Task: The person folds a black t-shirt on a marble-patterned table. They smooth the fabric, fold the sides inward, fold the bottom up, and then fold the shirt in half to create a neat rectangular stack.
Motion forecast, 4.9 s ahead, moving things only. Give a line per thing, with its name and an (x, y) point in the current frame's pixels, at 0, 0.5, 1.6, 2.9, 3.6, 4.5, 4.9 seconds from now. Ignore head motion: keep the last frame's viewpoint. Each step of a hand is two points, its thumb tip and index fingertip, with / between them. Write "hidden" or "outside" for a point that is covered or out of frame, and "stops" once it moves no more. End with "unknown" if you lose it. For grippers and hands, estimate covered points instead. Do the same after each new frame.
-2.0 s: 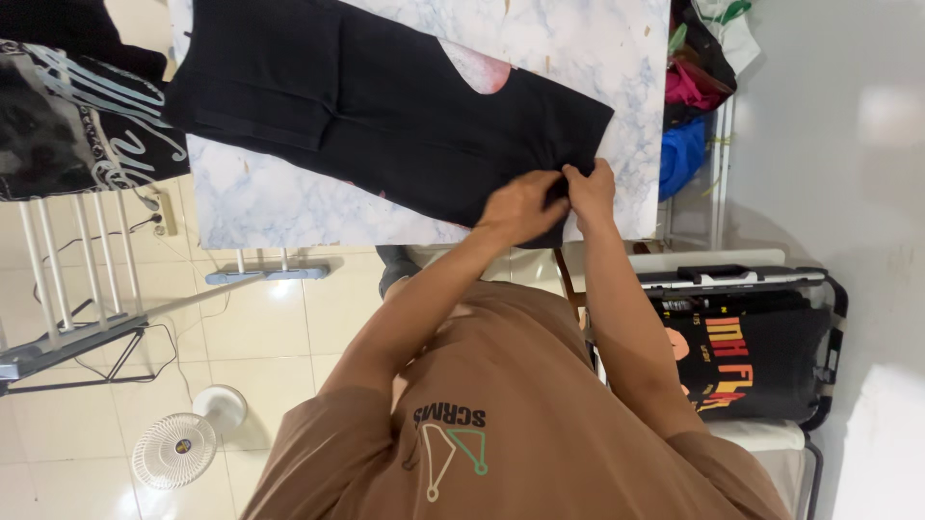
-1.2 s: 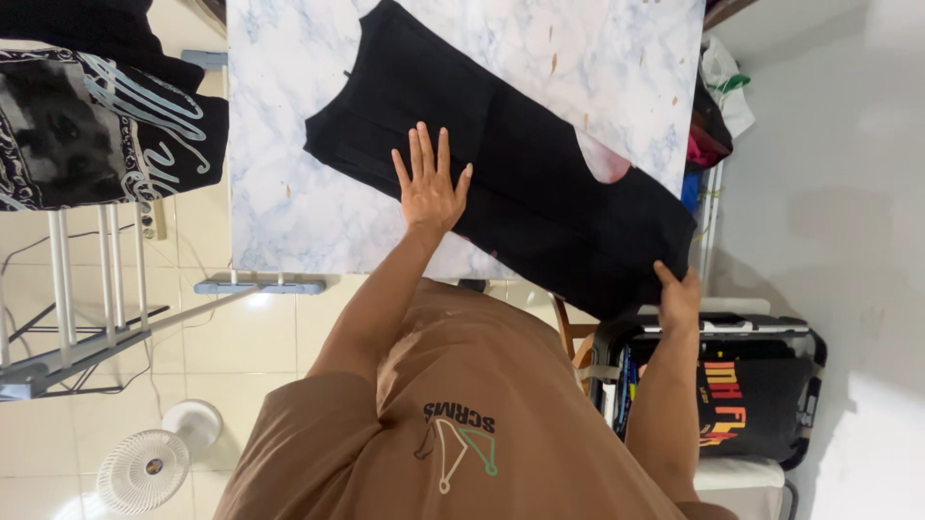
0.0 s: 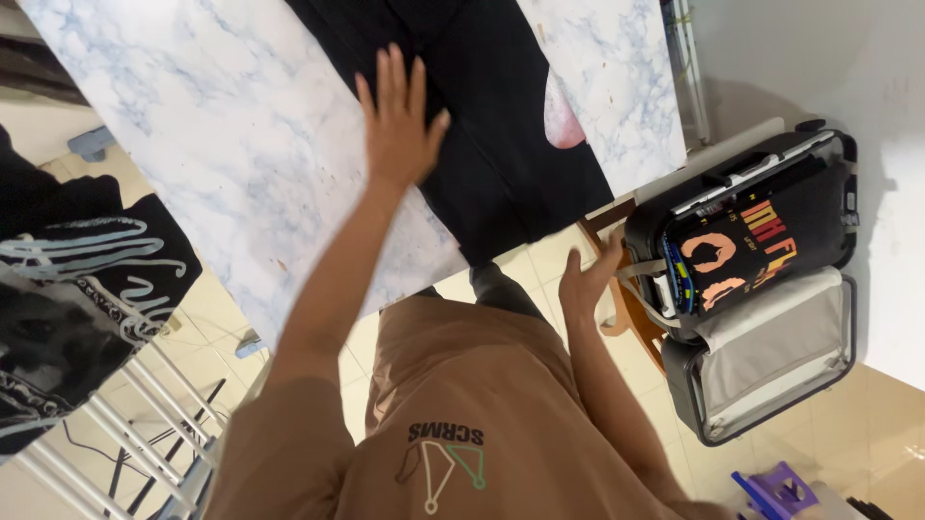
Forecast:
black t-shirt with pink donut print: (470, 94) (459, 128) (513, 209) (446, 153) (472, 102) (486, 121) (484, 106)
left hand: (450, 110)/(415, 58) (506, 260)/(470, 221) (535, 337)/(518, 318) (384, 161)/(379, 131) (456, 158)/(461, 149) (477, 135)/(467, 96) (449, 40)/(421, 25)
right hand: (575, 249)/(613, 230) (544, 206)/(556, 168) (643, 278)/(644, 245) (518, 92)/(514, 79) (543, 83)/(521, 35) (547, 91)/(500, 83) outside

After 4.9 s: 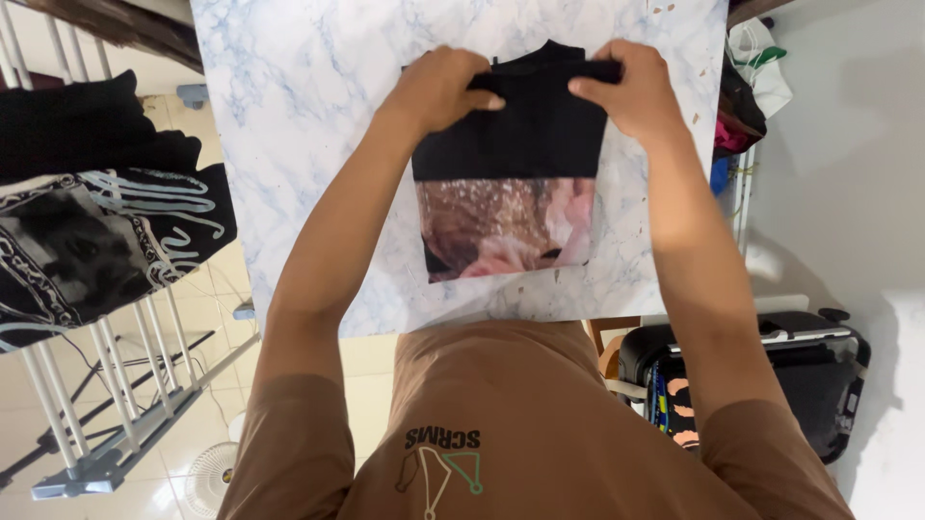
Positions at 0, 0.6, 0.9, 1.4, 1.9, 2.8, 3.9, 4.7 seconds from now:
black t-shirt with pink donut print: (506, 166) (496, 143) (496, 143) (497, 142) (502, 147) (495, 163) (446, 213) (451, 199)
left hand: (495, 106)/(477, 87) (487, 49)/(466, 45) (503, 59)/(505, 19) (479, 104)/(450, 59) (474, 101)/(450, 57) (503, 232)/(486, 191) (404, 255)/(381, 215) (377, 201)/(372, 205)
right hand: (573, 86)/(590, 68) (569, 73)/(583, 57) (564, 86)/(579, 73) (567, 89)/(584, 56) (582, 87)/(598, 57) (504, 227)/(514, 190) (378, 222)/(373, 184) (401, 172)/(392, 166)

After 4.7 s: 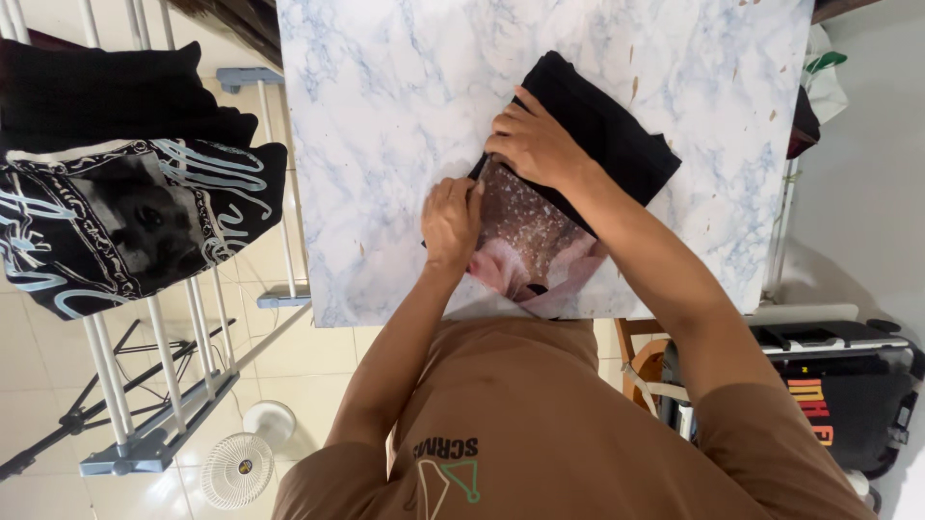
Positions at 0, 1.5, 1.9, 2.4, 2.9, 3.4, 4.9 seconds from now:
black t-shirt with pink donut print: (546, 188) (558, 176) (530, 197) stops
left hand: (479, 187)/(472, 190) (473, 204)/(471, 161) (507, 217)/(487, 173) (503, 258)/(445, 204) (514, 272)/(483, 215) (545, 302)/(535, 245) (527, 253)/(522, 208)
right hand: (502, 159)/(492, 152) (532, 54)/(544, 21) (507, 165)/(507, 119) (505, 198)/(493, 165) (531, 215)/(536, 170) (538, 235)/(552, 199) (590, 166)/(638, 134)

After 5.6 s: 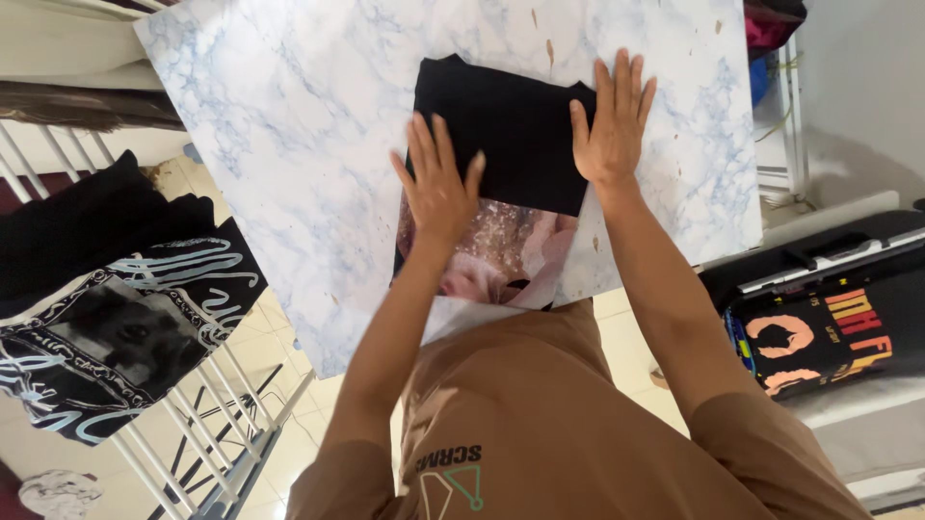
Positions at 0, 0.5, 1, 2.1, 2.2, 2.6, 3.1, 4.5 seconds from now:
black t-shirt with pink donut print: (496, 183) (496, 174) (583, 67) (457, 177) (442, 174) (479, 221) stops
left hand: (480, 152)/(436, 113) (449, 63)/(424, 73) (420, 63)/(376, 28) (346, 207)/(331, 208) (328, 197)/(313, 195) (394, 246)/(384, 233) (390, 254)/(389, 242) (442, 238)/(414, 205)
right hand: (575, 99)/(600, 58) (581, 106)/(595, 88) (758, 54)/(798, 24) (575, 141)/(591, 109) (573, 157)/(582, 143) (597, 251)/(610, 242) (437, 257)/(442, 236) (530, 233)/(547, 197)

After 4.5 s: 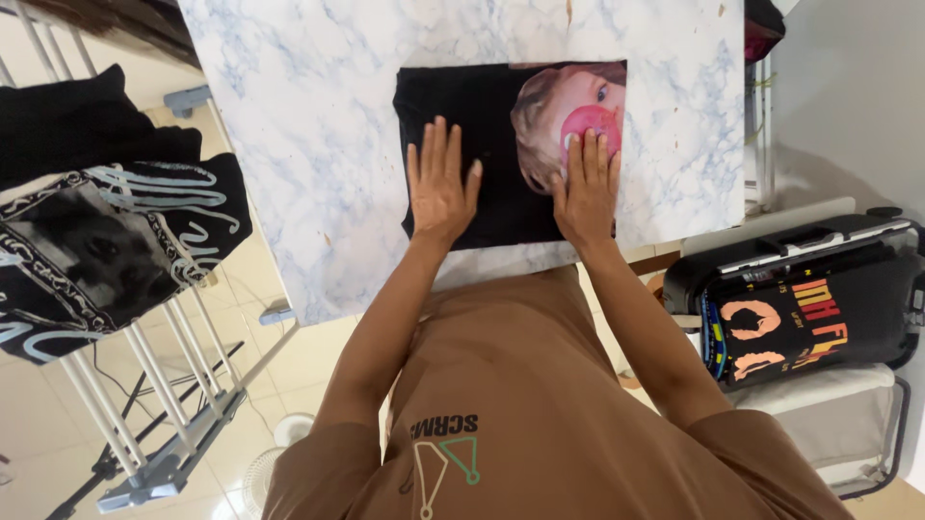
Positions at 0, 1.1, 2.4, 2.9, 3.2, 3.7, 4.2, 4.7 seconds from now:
black t-shirt with pink donut print: (510, 153) (518, 127) (516, 112) (516, 112) (516, 112) (509, 132) (513, 144) (475, 156)
left hand: (475, 164)/(453, 125) (417, 55)/(410, 40) (524, 153)/(517, 110) (530, 161)/(532, 118) (537, 176)/(528, 132) (457, 160)/(431, 114) (415, 155)/(387, 114) (450, 155)/(417, 119)
right hand: (558, 173)/(579, 135) (620, 48)/(621, 36) (541, 151)/(549, 112) (562, 157)/(576, 116) (556, 175)/(574, 134) (533, 220)/(566, 177) (520, 226)/(531, 182) (502, 221)/(503, 182)

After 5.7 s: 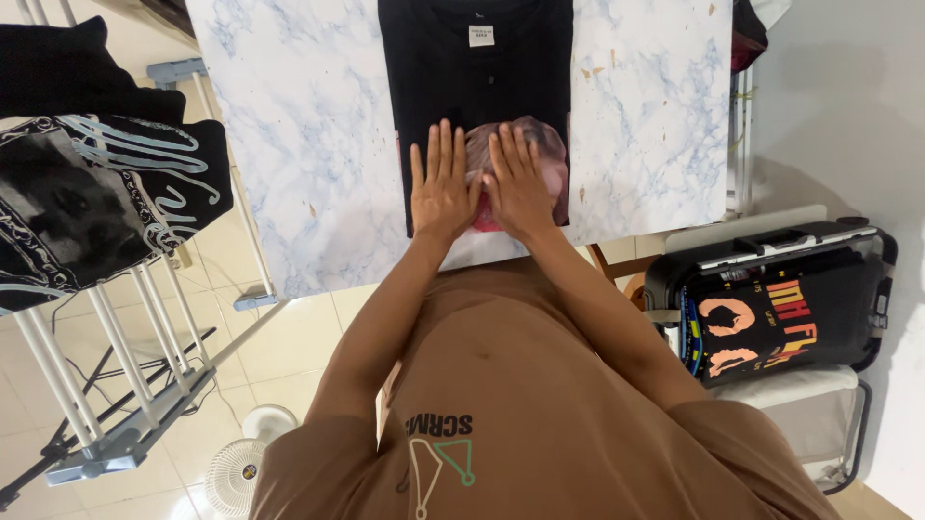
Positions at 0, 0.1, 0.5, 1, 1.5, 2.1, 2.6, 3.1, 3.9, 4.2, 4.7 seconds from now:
left hand: (481, 174)/(458, 129) (477, 181)/(450, 137) (470, 190)/(433, 147) (483, 168)/(455, 122) (486, 164)/(456, 119) (488, 117)/(461, 73) (491, 111)/(465, 66) (484, 55)/(450, 11) (484, 24)/outside (508, 116)/(483, 72) (464, 191)/(434, 148)
right hand: (491, 174)/(503, 133) (495, 172)/(511, 129) (538, 142)/(573, 106) (513, 150)/(546, 104) (541, 113)/(584, 72) (512, 115)/(536, 69) (525, 78)/(566, 34) (535, 39)/outside (532, 3)/outside (514, 121)/(528, 78) (538, 179)/(567, 135)

